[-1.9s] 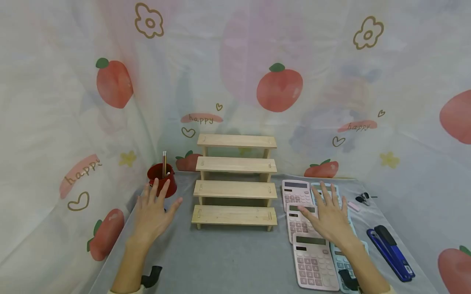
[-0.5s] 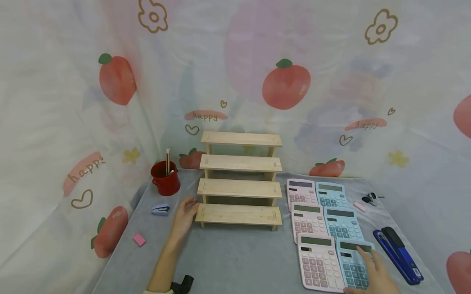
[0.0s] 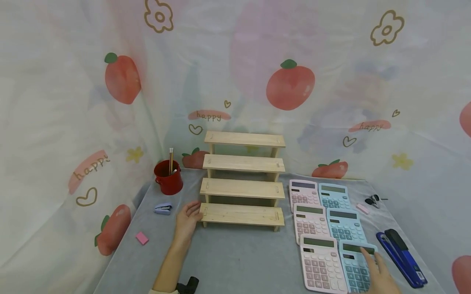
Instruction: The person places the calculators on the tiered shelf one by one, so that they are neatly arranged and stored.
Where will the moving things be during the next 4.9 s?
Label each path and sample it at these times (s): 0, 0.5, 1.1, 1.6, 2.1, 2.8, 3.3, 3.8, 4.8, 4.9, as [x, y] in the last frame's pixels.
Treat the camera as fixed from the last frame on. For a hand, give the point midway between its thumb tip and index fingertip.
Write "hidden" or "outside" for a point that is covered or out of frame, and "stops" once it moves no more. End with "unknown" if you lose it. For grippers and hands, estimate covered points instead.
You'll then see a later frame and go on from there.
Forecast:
light blue calculator: [361, 266] [362, 265] [362, 240] [329, 201] [293, 170] [250, 140] [229, 130] [223, 133] stops
right hand: [360, 275] [362, 271] [359, 247] [325, 205] [289, 173] [243, 142] [221, 132] [214, 132] [255, 163] [263, 171]

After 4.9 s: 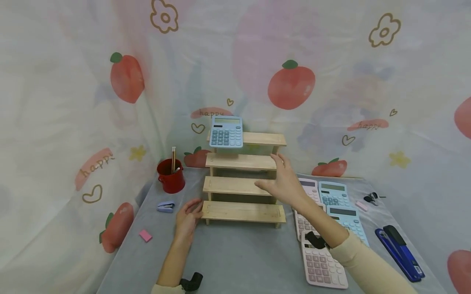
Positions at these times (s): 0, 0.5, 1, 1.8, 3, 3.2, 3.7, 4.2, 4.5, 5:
pink calculator: [324, 261] [324, 261] [324, 261] [323, 251] [302, 169] [295, 160] [282, 141] [269, 135] [268, 134] [260, 133]
right hand: [265, 168] [297, 213] [311, 253] [313, 261] [297, 173] [290, 163] [276, 143] [264, 137] [262, 135] [260, 131]

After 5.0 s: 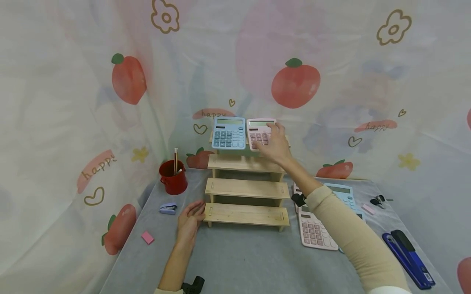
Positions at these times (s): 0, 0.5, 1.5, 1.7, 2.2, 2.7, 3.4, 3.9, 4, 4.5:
right hand: [263, 132] [277, 141] [311, 197] [314, 210] [311, 234] [311, 235] [312, 232] [308, 230] [308, 229] [312, 224]

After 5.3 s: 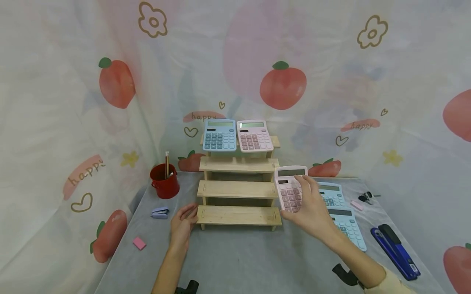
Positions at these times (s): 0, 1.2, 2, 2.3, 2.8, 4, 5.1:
pink calculator: [294, 191] [233, 176] [224, 169] [224, 166] stops
right hand: [291, 195] [228, 182] [215, 173] [213, 169] [211, 167] [275, 186] [337, 229]

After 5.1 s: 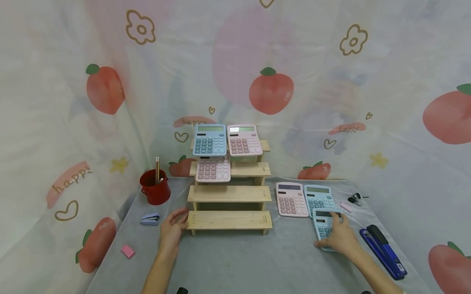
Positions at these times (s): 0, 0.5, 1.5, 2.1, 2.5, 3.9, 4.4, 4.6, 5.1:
light blue calculator: [333, 229] [334, 227] [298, 196] [267, 179] [251, 175] [246, 167] stops
right hand: [327, 230] [332, 229] [297, 199] [266, 183] [251, 179] [252, 171] [286, 182] [304, 189] [328, 207]

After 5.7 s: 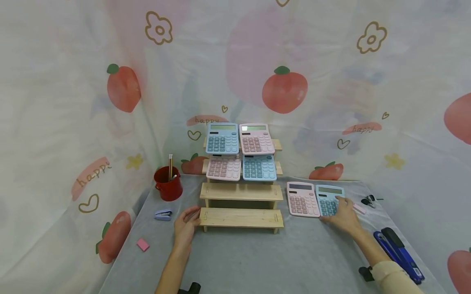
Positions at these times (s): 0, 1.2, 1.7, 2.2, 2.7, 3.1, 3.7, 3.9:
light blue calculator: [333, 202] [324, 195] [303, 199] [279, 202] [252, 199] [235, 193] [226, 190] [224, 189]
right hand: [334, 209] [326, 201] [306, 205] [281, 209] [253, 206] [235, 201] [219, 197] [219, 198]

